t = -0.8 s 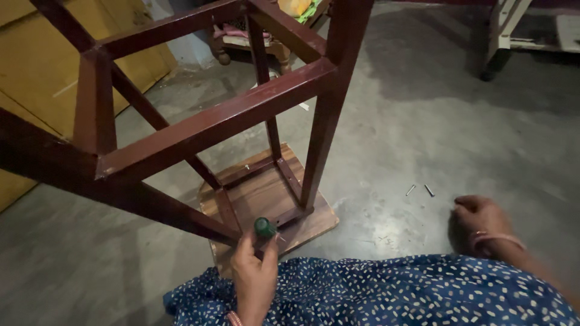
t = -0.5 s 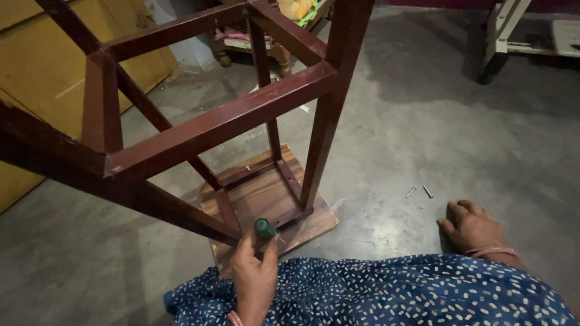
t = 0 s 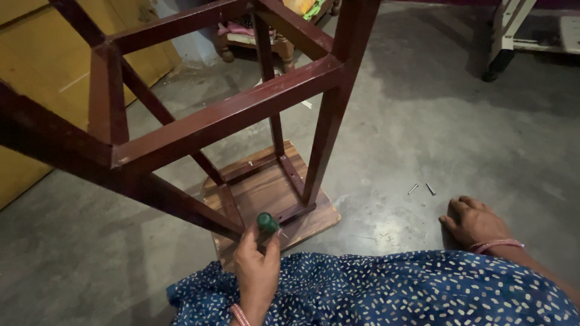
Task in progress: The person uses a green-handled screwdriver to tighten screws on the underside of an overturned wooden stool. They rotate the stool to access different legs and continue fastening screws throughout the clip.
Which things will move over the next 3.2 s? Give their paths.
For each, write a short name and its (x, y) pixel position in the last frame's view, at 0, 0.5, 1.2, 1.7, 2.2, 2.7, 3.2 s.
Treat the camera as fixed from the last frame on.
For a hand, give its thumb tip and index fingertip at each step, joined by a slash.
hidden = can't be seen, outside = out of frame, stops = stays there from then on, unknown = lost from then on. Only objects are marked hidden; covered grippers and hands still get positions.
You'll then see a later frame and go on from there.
green-handled screwdriver: (267, 225) (263, 224) (236, 233) (210, 231) (186, 219) (168, 217) (170, 216)
maroon stool frame: (237, 120) (237, 120) (237, 120) (237, 120) (224, 118) (212, 117) (214, 117)
left hand: (277, 233)/(269, 221) (272, 232)/(264, 220) (249, 237)/(238, 224) (222, 236)/(207, 219) (201, 223)/(192, 210) (181, 222)/(167, 209) (185, 223)/(173, 206)
right hand: (444, 217)/(452, 204) (444, 216)/(450, 207) (413, 172)/(413, 161) (327, 148)/(324, 123) (321, 160)/(313, 141) (302, 171)/(303, 151) (303, 171)/(309, 149)

